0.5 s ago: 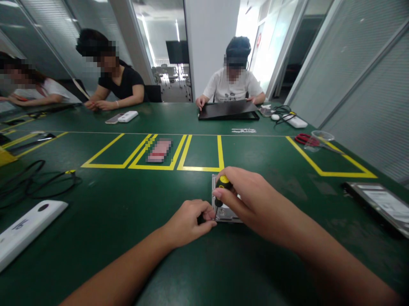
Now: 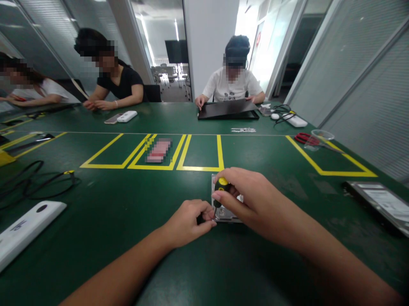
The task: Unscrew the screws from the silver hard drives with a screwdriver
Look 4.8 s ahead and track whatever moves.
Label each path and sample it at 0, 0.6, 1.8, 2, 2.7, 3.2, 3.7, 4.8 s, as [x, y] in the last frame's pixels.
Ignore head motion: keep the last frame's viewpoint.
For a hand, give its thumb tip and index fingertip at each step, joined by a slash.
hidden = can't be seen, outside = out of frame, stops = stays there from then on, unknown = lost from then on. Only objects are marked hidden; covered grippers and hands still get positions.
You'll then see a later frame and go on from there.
black and yellow screwdriver: [220, 189] [224, 194] [227, 193] [224, 197] [219, 195] [213, 196] stops
right hand: [216, 193]/[219, 193] [223, 197]/[214, 190] [225, 199]/[229, 192] [224, 203]/[217, 192] [225, 196]/[215, 188] [220, 195]/[210, 185] [216, 196]/[210, 187] [211, 201]/[209, 191]

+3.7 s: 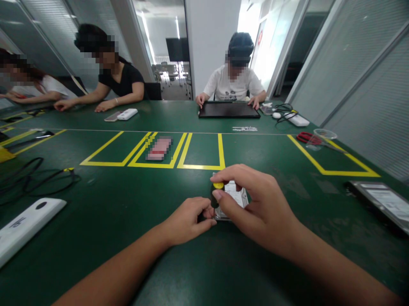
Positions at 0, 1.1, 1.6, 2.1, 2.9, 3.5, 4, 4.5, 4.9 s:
right hand: [219, 194]/[213, 184] [214, 199]/[212, 188] stops

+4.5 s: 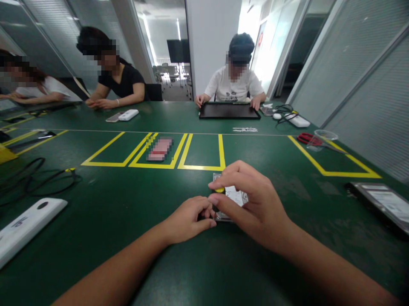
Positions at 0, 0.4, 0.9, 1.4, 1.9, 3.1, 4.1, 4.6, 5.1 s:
right hand: [215, 197]/[210, 189] [213, 199]/[211, 190] [217, 196]/[209, 187] [219, 195]/[210, 185] [222, 196]/[212, 186] [222, 194]/[211, 189] [224, 193]/[209, 188] [219, 197]/[209, 191] [215, 198]/[212, 192]

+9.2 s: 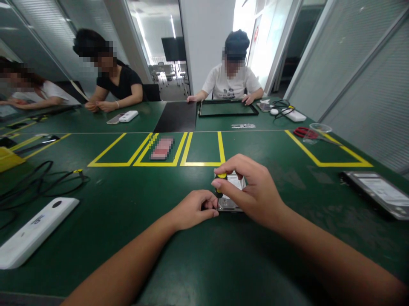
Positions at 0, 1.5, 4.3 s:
left hand: [218, 214]/[215, 210] [218, 213]/[217, 208] [218, 212]/[221, 204]

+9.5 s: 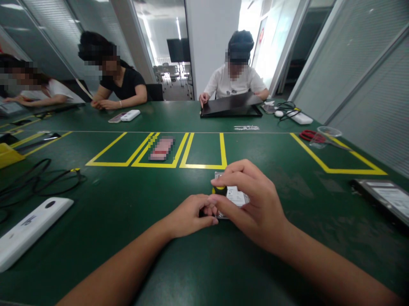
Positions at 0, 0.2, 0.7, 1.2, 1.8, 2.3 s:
right hand: [214, 197]/[213, 185] [219, 193]/[215, 184] [220, 193]/[215, 186] [221, 191]/[214, 183] [219, 195]/[212, 186] [222, 191]/[214, 184]

